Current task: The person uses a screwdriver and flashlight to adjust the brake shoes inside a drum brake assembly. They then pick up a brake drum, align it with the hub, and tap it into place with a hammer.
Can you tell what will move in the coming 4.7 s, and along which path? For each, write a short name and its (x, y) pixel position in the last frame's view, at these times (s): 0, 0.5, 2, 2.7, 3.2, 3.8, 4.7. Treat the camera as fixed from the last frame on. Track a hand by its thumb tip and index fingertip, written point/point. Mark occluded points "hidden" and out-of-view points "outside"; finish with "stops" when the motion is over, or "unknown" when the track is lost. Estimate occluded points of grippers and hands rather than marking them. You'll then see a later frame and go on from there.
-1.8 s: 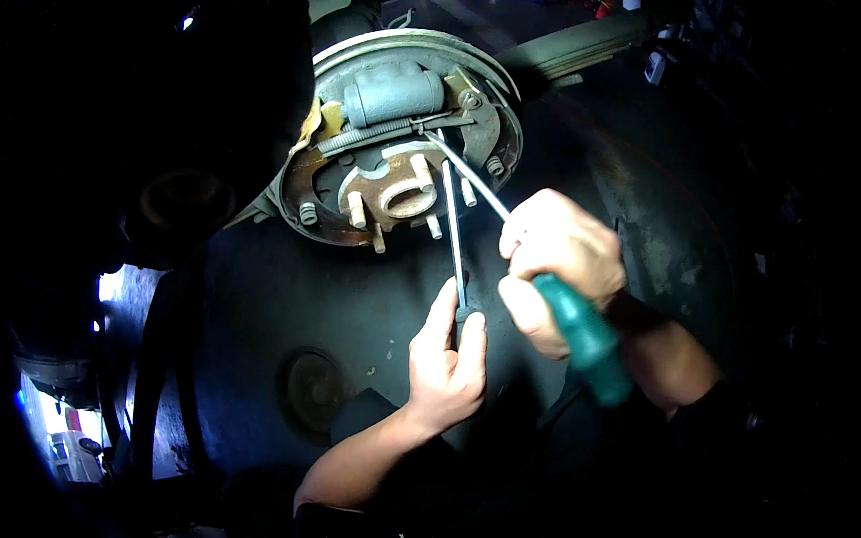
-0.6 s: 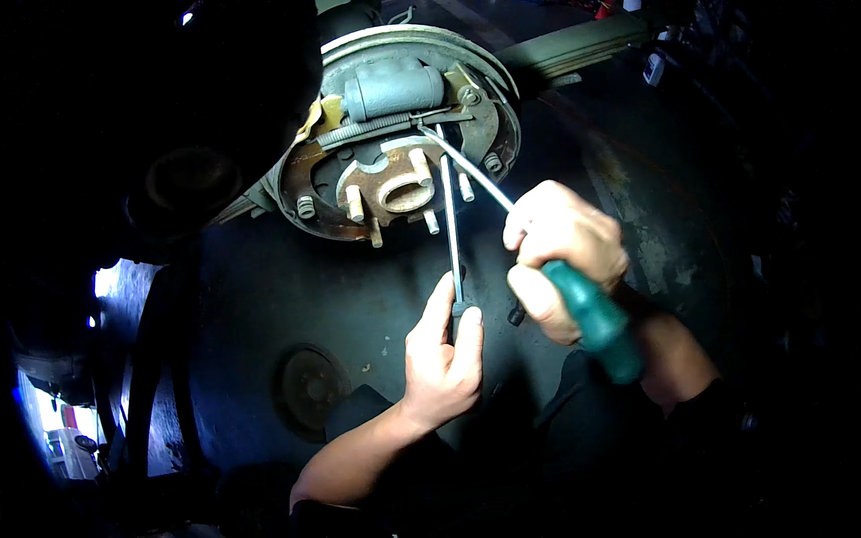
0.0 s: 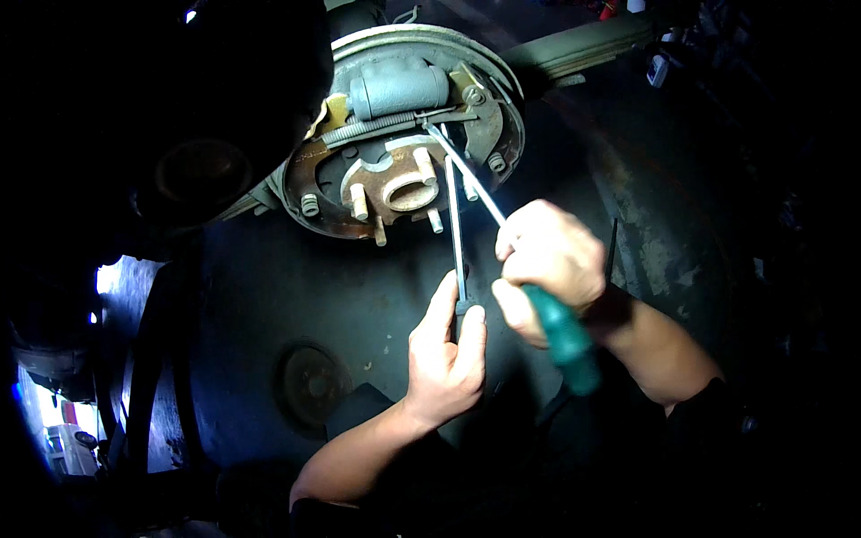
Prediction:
green-handled screwdriver: (525, 266) (514, 268) (539, 229) (514, 269) (545, 237) (522, 243) (621, 253)
left hand: (478, 311)/(464, 266) (479, 314)/(463, 270) (476, 314)/(461, 266) (482, 313)/(465, 267) (481, 311)/(466, 264) (473, 316)/(456, 270) (460, 344)/(454, 307)
right hand: (498, 287)/(508, 272) (493, 285)/(505, 278) (495, 247)/(511, 232) (492, 284)/(502, 269) (484, 260)/(498, 239) (491, 248)/(503, 239) (608, 267)/(606, 259)

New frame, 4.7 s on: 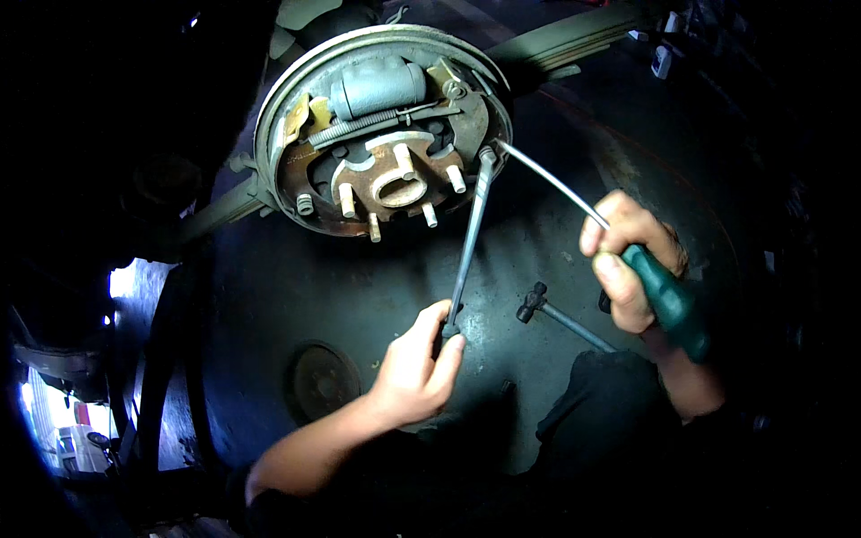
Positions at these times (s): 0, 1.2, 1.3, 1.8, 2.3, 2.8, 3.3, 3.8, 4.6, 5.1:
green-handled screwdriver: (622, 242) (570, 377) (568, 376) (548, 384) (545, 376) stops
black-handled screwdriver: (464, 266) (425, 389) stops
rusty brake drum: (323, 386) (322, 381) (321, 385) (297, 387) (417, 383) (425, 349) (377, 193) (380, 177) (371, 171) (380, 168)
left hand: (459, 339)/(454, 302) (368, 399)/(355, 399) (371, 402)/(359, 403) (276, 393)/(282, 394) (343, 382)/(366, 371) (322, 364)/(360, 343) (243, 234)/(258, 196) (249, 193)/(269, 157) (237, 174)/(254, 148) (234, 175)/(263, 154)
right hand: (607, 258)/(605, 249) (568, 356)/(584, 357) (565, 353)/(580, 352) (538, 355)/(548, 359) (480, 345)/(450, 361) (518, 313)/(484, 312) (543, 148)/(490, 130) (550, 121)/(492, 105) (539, 160)/(493, 132) (535, 163)/(485, 137)

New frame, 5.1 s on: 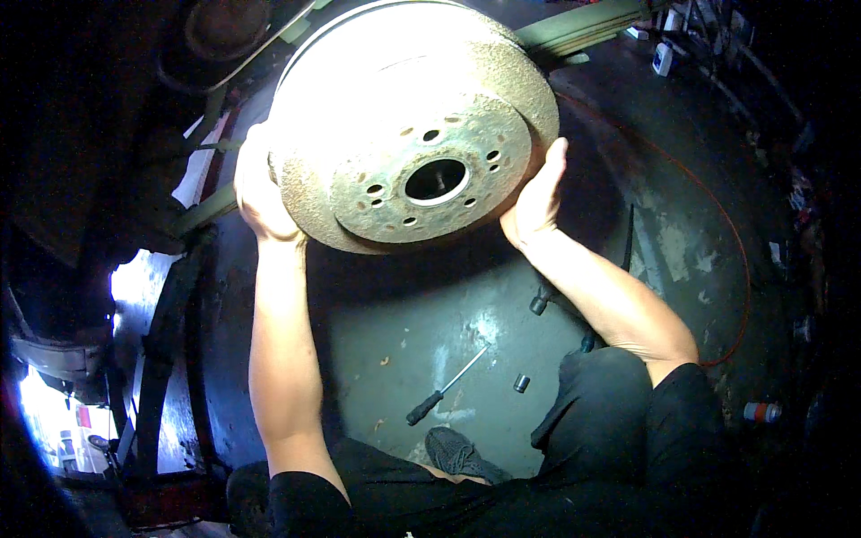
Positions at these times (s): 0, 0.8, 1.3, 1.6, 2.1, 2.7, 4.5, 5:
left hand: (251, 140)/(283, 121) (238, 142)/(277, 117) (238, 149)/(271, 120) (246, 145)/(274, 118) (258, 186)/(295, 145) (246, 166)/(285, 129) (259, 144)/(296, 121) (257, 141)/(292, 122)
right hand: (565, 138)/(510, 117) (560, 68)/(528, 41) (558, 76)/(538, 49) (557, 77)/(530, 55) (536, 66)/(520, 46) (559, 76)/(540, 58) (526, 83)/(528, 46) (514, 75)/(531, 35)

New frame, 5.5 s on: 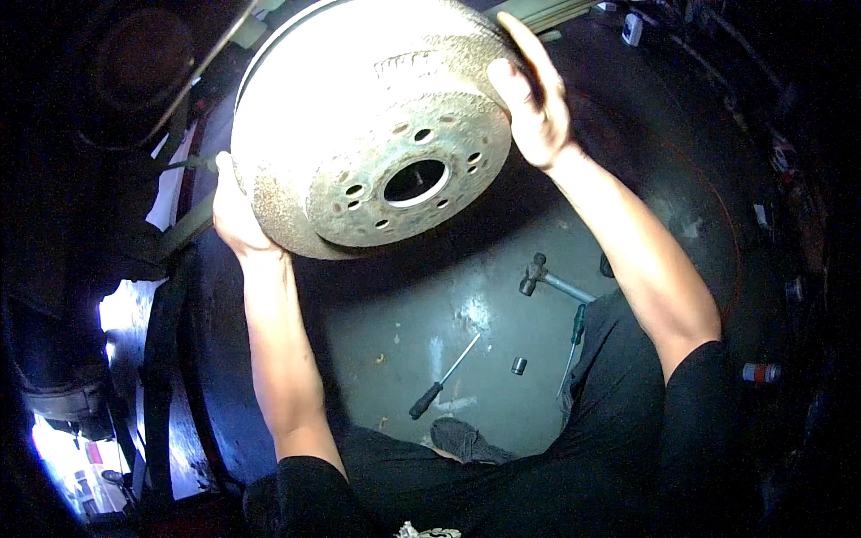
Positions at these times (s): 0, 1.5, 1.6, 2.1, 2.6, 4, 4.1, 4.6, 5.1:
ball-peen hammer: (560, 285) (560, 285) (560, 285) (560, 285) (560, 285) (560, 280) (560, 284) (483, 349) (477, 349)
left hand: (218, 164)/(253, 137) (203, 192)/(238, 145) (207, 191)/(241, 152) (217, 173)/(254, 137) (215, 176)/(246, 142) (206, 151)/(256, 116) (213, 141)/(265, 114) (236, 204)/(228, 117) (295, 177)/(250, 113)
right hand: (498, 63)/(503, 22) (479, 106)/(513, 28) (444, 167)/(478, 65) (409, 141)/(470, 56) (422, 123)/(460, 61) (570, 293)/(577, 278) (572, 296)/(580, 280) (513, 355)/(497, 343) (478, 344)/(474, 304)

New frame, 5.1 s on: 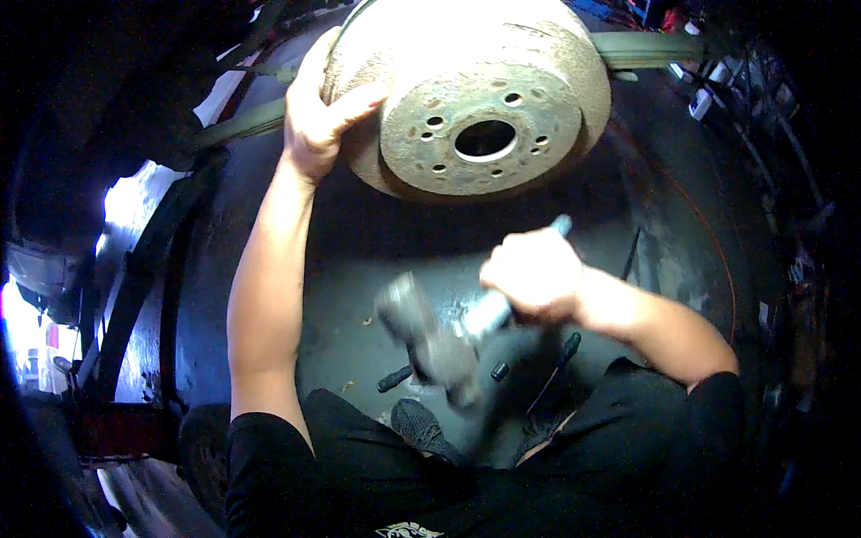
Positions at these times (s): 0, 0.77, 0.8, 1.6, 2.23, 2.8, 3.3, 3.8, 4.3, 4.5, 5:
rusty brake drum: (468, 98) (459, 99) (459, 96) (458, 96) (464, 87) (455, 84) (462, 93) (452, 86) (448, 86) (448, 79) (442, 76)
ball-peen hammer: (478, 319) (441, 334) (442, 272) (570, 183) (560, 320) (490, 159) (520, 286) (566, 218) (575, 208) (570, 205) (550, 206)
left hand: (379, 91)/(354, 29) (357, 84)/(340, 26) (355, 82)/(339, 25) (356, 87)/(334, 36) (359, 88)/(333, 34) (349, 86)/(328, 38) (360, 73)/(334, 30) (346, 71)/(329, 34) (351, 69)/(321, 41) (361, 60)/(324, 41) (359, 59)/(314, 44)
right hand: (481, 313)/(489, 272) (446, 287)/(476, 250) (448, 271)/(480, 235) (551, 211)/(572, 203) (540, 251)/(559, 225) (465, 204)/(505, 185) (515, 291)/(541, 258) (545, 234)/(579, 218) (553, 224)/(581, 215) (547, 225)/(569, 216) (528, 228)/(557, 216)

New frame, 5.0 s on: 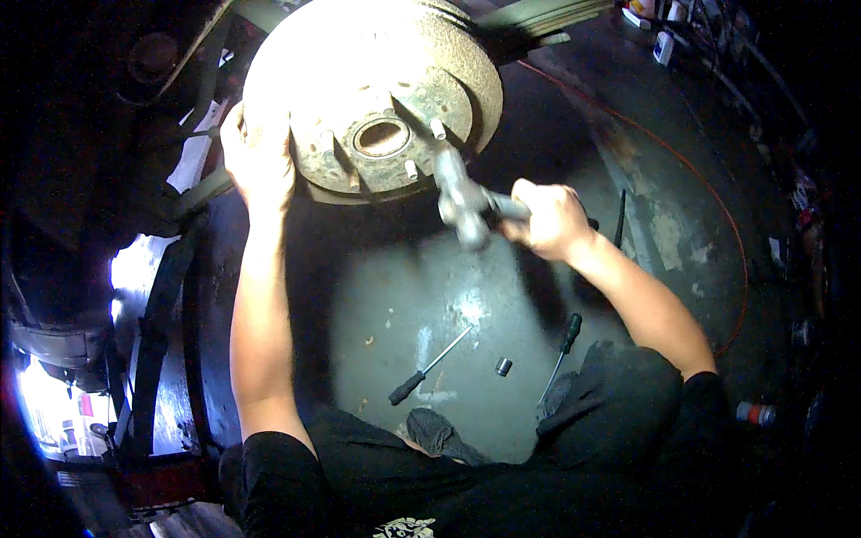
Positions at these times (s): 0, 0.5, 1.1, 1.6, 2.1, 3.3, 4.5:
green-handled screwdriver: (561, 356) (561, 356) (561, 356) (561, 333) (594, 240) (615, 252) outside
rusty brake drum: (373, 98) (380, 109) (392, 100) stops
ball-peen hammer: (500, 204) (599, 275) (602, 305) (611, 303) (611, 303) hidden hidden
left hand: (286, 109)/(246, 104) (396, 162)/(297, 114) (319, 123)/(299, 80) (366, 129)/(391, 92) (276, 152)/(371, 158) (434, 223)/(468, 169) (263, 284)/(224, 251)
right hand: (489, 229)/(522, 207) (588, 285)/(611, 292) (596, 324)/(612, 321) (561, 313)/(572, 318) (584, 214)/(586, 225) (614, 232)/(616, 239) (524, 10)/(535, 20)

